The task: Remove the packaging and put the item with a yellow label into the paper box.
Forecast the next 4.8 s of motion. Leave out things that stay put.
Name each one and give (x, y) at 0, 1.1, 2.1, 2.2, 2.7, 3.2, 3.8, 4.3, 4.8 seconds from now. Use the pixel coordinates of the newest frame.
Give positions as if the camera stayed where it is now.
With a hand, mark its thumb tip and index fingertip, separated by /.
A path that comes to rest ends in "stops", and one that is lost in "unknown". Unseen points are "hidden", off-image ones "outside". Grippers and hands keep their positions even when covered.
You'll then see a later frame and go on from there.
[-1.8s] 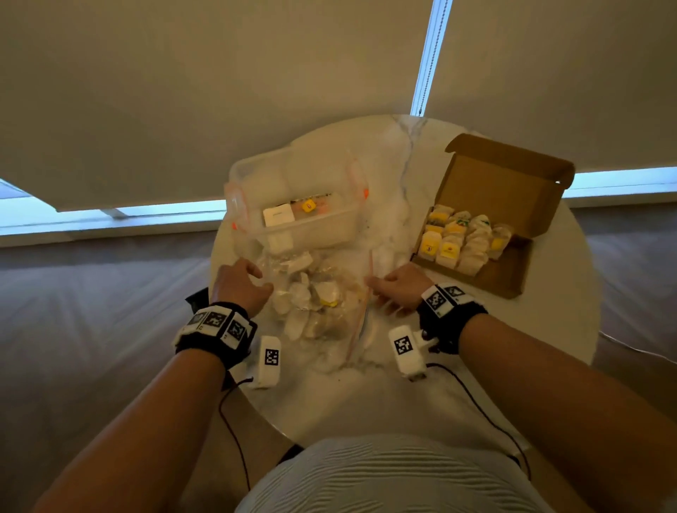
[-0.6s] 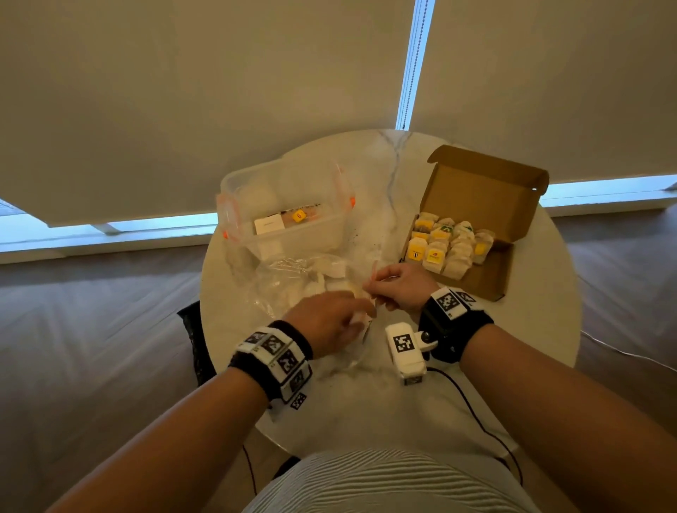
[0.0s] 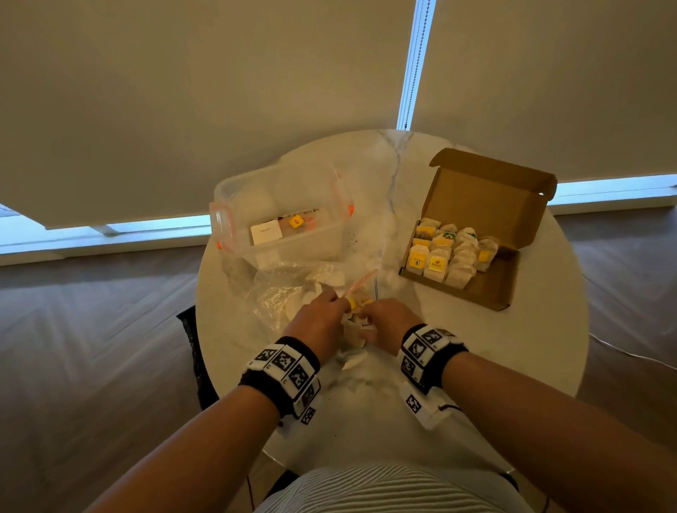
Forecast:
clear plastic zip bag: (307, 298) (302, 296) (311, 310) (307, 319) stops
bunch of tea bags: hidden hidden (401, 284) (404, 280) (396, 264) (371, 278) (359, 273) stops
left hand: (340, 325)/(349, 309) (341, 325)/(350, 309) (346, 330)/(350, 322) (359, 326)/(358, 316) (386, 312)/(391, 309) (392, 310)/(388, 257) (365, 284)/(371, 257) (365, 264)/(371, 251) (355, 259)/(370, 248)
right hand: (359, 332)/(358, 319) (350, 330)/(345, 318) (401, 289)/(407, 288) (402, 287)/(410, 287) (398, 270)/(399, 272) (385, 290)/(382, 290) (396, 270)/(393, 253) (369, 290)/(370, 273) (370, 282)/(376, 277)

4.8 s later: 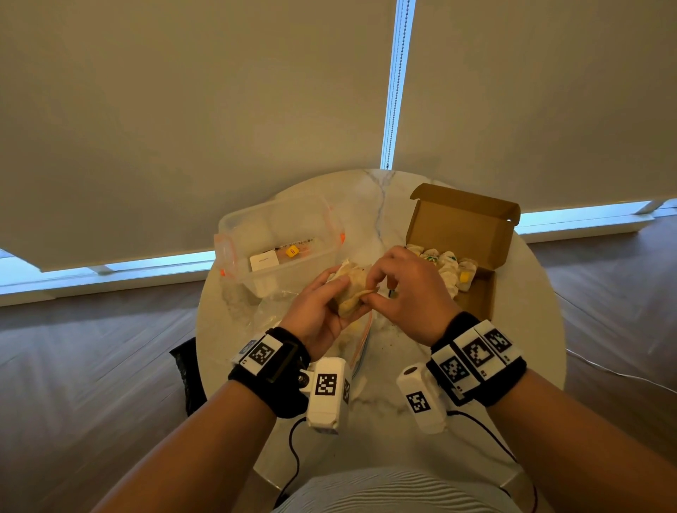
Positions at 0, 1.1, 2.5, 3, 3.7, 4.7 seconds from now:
bunch of tea bags: (351, 289) (349, 279) (335, 268) (336, 271) (336, 268) (343, 273)
tea bag with yellow label: hidden hidden (363, 280) (371, 281) (363, 294) (377, 295)
left hand: (348, 276)/(360, 267) (344, 267)/(355, 258) (341, 263)/(345, 253) (362, 281)/(350, 260) (355, 277)/(350, 259) (363, 287)/(353, 265)
right hand: (362, 296)/(366, 291) (364, 273)/(360, 253) (378, 277)/(384, 275) (378, 272)/(380, 259) (369, 285)/(368, 281) (378, 285)/(376, 275)

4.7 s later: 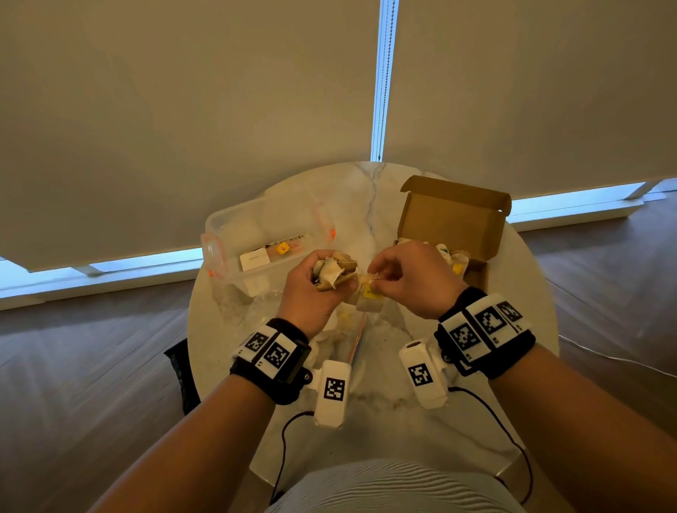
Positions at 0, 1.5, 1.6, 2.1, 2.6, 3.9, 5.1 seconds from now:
bunch of tea bags: (333, 271) (346, 270) (346, 268) (345, 268) (346, 271) (338, 277) (324, 284)
tea bag with yellow label: (368, 293) (474, 277) (471, 279) (460, 282) (464, 286) (459, 277) (459, 277)
left hand: (354, 285)/(343, 263) (368, 280)/(359, 263) (365, 279)/(357, 262) (364, 278)/(358, 263) (365, 282)/(358, 265) (366, 297)/(356, 271) (345, 301)/(337, 281)
right hand: (369, 282)/(367, 272) (474, 264)/(472, 261) (472, 266)/(473, 267) (464, 266)/(455, 266) (465, 272)/(461, 275) (359, 283)/(358, 279) (391, 233)/(387, 228)

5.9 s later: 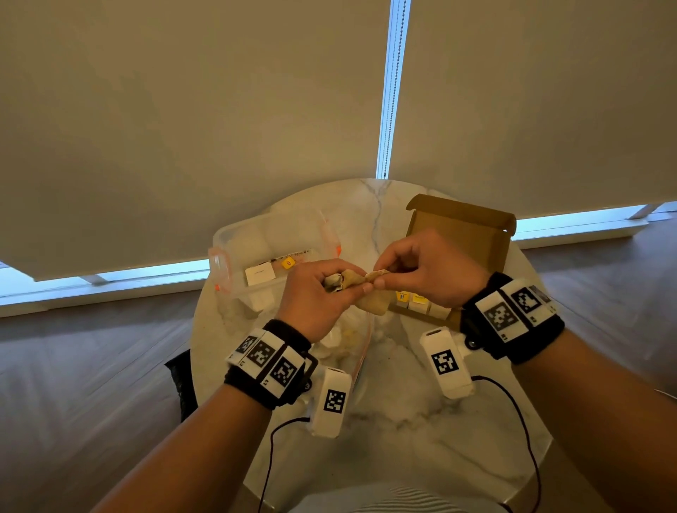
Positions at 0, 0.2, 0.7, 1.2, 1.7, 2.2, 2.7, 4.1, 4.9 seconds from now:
bunch of tea bags: (341, 281) (336, 280) (317, 272) (292, 272) (277, 271) (286, 267) (309, 256) (315, 247) (316, 247)
tea bag with yellow label: hidden hidden (401, 271) (427, 250) (442, 252) (433, 255) (391, 272) (364, 264) (369, 264)
brownish tea bag with tag: (374, 296) (376, 292) (362, 277) (325, 280) (308, 274) (322, 261) (338, 260) stops
left hand: (370, 285)/(368, 280) (361, 281)/(363, 276) (342, 269)/(344, 270) (313, 272)/(316, 269) (295, 267)/(302, 267) (307, 253)/(296, 249) (337, 252)/(342, 246) (349, 248)/(348, 247) (352, 250)/(352, 248)
right hand: (372, 283)/(372, 277) (380, 283)/(378, 274) (392, 262)/(391, 259) (423, 234)/(421, 240) (436, 239)/(435, 241) (425, 240)/(424, 240) (386, 262)/(380, 259) (358, 330)/(352, 334) (375, 294)/(369, 292)

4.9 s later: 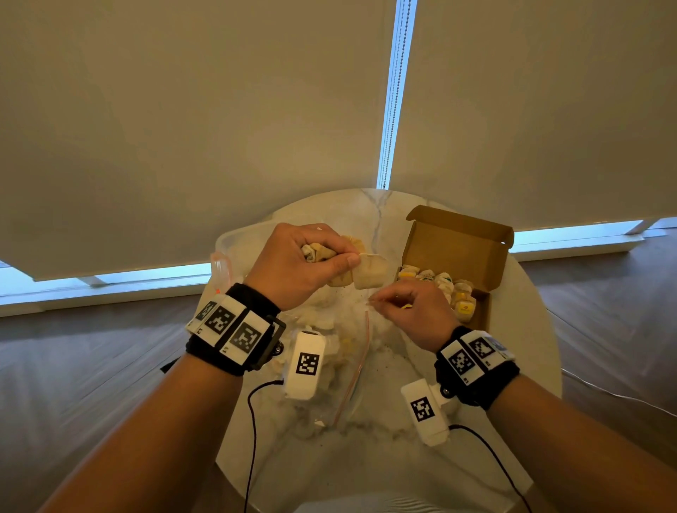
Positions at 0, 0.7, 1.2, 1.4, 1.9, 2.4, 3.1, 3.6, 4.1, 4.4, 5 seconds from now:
bunch of tea bags: (319, 254) (327, 278) (326, 272) (326, 269) (320, 260) (327, 268) (319, 256) (327, 253) (318, 249) (316, 245) (323, 235)
tea bag with yellow label: (370, 272) (373, 298) (367, 287) (371, 283) (398, 255) (357, 249) (347, 241) (349, 238) (347, 235) (345, 233) (351, 226)
brownish tea bag with tag: (342, 270) (344, 298) (344, 291) (346, 288) (351, 272) (363, 284) (356, 265) (363, 264) (358, 257) (362, 260) (367, 249)
left hand: (354, 258)/(354, 256) (362, 286)/(362, 284) (360, 276)/(360, 273) (361, 273)/(361, 272) (353, 274)/(342, 221) (363, 282)/(367, 271) (355, 265)/(351, 250) (361, 251)/(359, 246) (350, 245)/(351, 243) (349, 247)/(347, 243) (353, 237)/(352, 235)
right hand: (375, 302)/(369, 300) (377, 263)/(374, 258) (375, 278)/(370, 267) (373, 284)/(368, 264) (403, 247)/(400, 246) (363, 246)/(361, 238) (366, 253)/(365, 249) (364, 248)/(362, 250) (363, 246)/(363, 239) (368, 250)/(371, 247) (350, 310)/(344, 309)

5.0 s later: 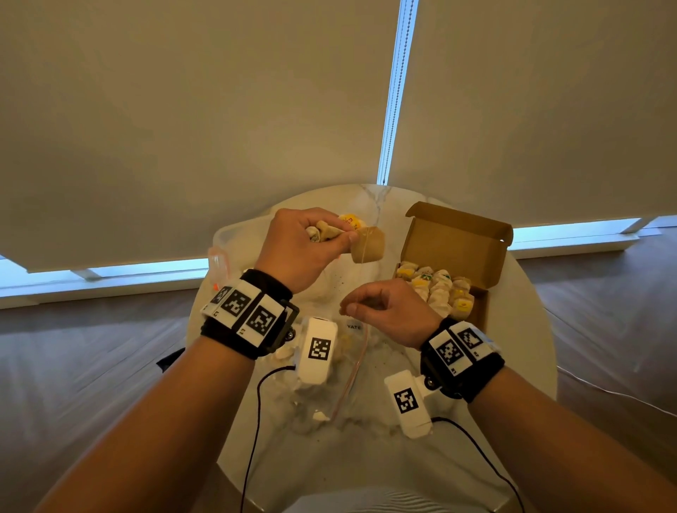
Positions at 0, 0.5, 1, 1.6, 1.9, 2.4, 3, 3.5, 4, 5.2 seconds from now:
bunch of tea bags: (323, 231) (324, 232) (334, 258) (335, 264) (329, 256) (325, 255) (333, 264) (338, 275) (358, 285) (350, 282)
tea bag with yellow label: (351, 222) (353, 223) (367, 257) (362, 264) (357, 254) (355, 257) (364, 261) (421, 263) (462, 298) hidden
brownish tea bag with tag: (367, 245) (368, 246) (379, 282) (375, 283) (368, 276) (391, 266) (368, 274) (415, 273) (462, 310) hidden
left hand: (353, 234)/(352, 232) (355, 237)/(355, 235) (367, 270)/(366, 265) (364, 273)/(361, 271) (360, 264)/(357, 262) (356, 263)/(354, 260) (363, 275)/(366, 268) (366, 283)/(366, 280) (383, 294)/(383, 293) (376, 277)/(371, 293)
right hand: (349, 306)/(343, 306) (366, 315)/(357, 307) (402, 249)/(396, 239) (385, 242)/(383, 238) (382, 272)/(377, 250) (399, 259)/(397, 256) (374, 265)/(372, 248) (428, 261)/(427, 255) (470, 306)/(467, 303) (393, 278)/(390, 277)

